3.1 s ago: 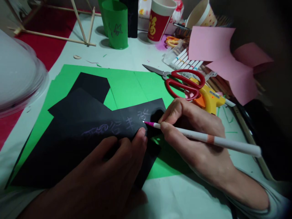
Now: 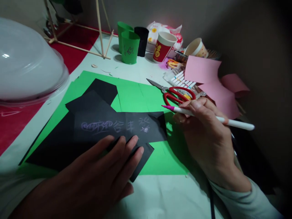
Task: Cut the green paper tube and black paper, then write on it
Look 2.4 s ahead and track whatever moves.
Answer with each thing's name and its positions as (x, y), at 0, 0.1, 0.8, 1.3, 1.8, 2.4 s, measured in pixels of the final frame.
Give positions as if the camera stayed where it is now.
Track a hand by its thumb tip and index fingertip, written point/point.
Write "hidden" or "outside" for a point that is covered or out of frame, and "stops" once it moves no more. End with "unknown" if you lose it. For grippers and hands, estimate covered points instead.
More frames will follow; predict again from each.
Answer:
white marker with magenta tip and orange band: (208, 117) (208, 118) (181, 141) (194, 143) (195, 123) (198, 119)
left hand: (130, 184)/(143, 154) (131, 187)/(144, 158) (138, 203)/(148, 159) (137, 202)/(145, 161) (140, 193)/(148, 159) (130, 190)/(140, 176)
right hand: (190, 102)/(194, 113) (189, 103)/(193, 113) (157, 129)/(166, 138) (164, 128)/(175, 138) (174, 111)/(177, 109) (176, 111)/(184, 100)

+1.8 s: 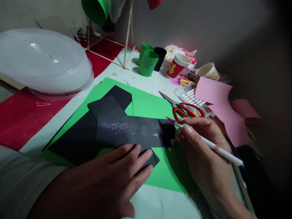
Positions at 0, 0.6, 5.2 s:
yellow hot glue gun: (195, 114) hidden (179, 123)
black paper cutout with writing: (123, 128) (123, 128) (132, 124)
left hand: (141, 202)/(153, 168) (132, 197)/(144, 185) unknown
right hand: (185, 127)/(187, 124) (186, 126)/(195, 118) (188, 136)/(188, 131)

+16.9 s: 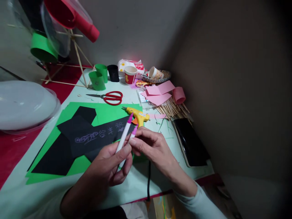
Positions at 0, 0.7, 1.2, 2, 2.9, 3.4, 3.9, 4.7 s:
white marker with magenta tip and orange band: (123, 138) (114, 134) (116, 135) (112, 130) (112, 133) (104, 130) (104, 132) (109, 130)
white marker with pink tip and green band: (129, 144) (135, 125) (139, 124) (133, 120) (129, 119) (159, 104) (148, 112) (142, 117)
small white marker cap: (120, 168) (122, 152) (123, 143) hidden hidden (115, 137) (117, 139) (122, 141)
left hand: (137, 143)/(134, 157) (128, 134)/(127, 146) (127, 135)/(124, 153) (116, 136)/(119, 145) (123, 139)/(119, 149) (120, 137)/(119, 151) (121, 137)/(122, 143) (125, 140)/(122, 143)
right hand: (128, 138)/(129, 143) (141, 116)/(139, 120) (147, 114)/(143, 119) (141, 110)/(138, 115) (123, 116)/(123, 118) (170, 89)/(165, 93) (157, 97)/(151, 99) (145, 110)/(139, 109)

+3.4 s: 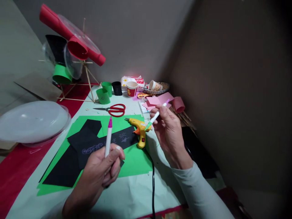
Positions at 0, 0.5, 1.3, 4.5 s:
white marker with magenta tip and orange band: (108, 141) (108, 143) (113, 142) (133, 115)
white marker with pink tip and green band: (156, 116) (147, 123) (141, 128) (136, 111)
small white marker cap: (118, 148) (121, 150) (125, 152) (141, 116)
left hand: (123, 147)/(122, 161) (124, 147)/(124, 153) (127, 150)/(125, 153) unknown
right hand: (164, 103)/(161, 106) (153, 110)/(148, 111) (143, 122)/(137, 122) (138, 146)/(135, 140)

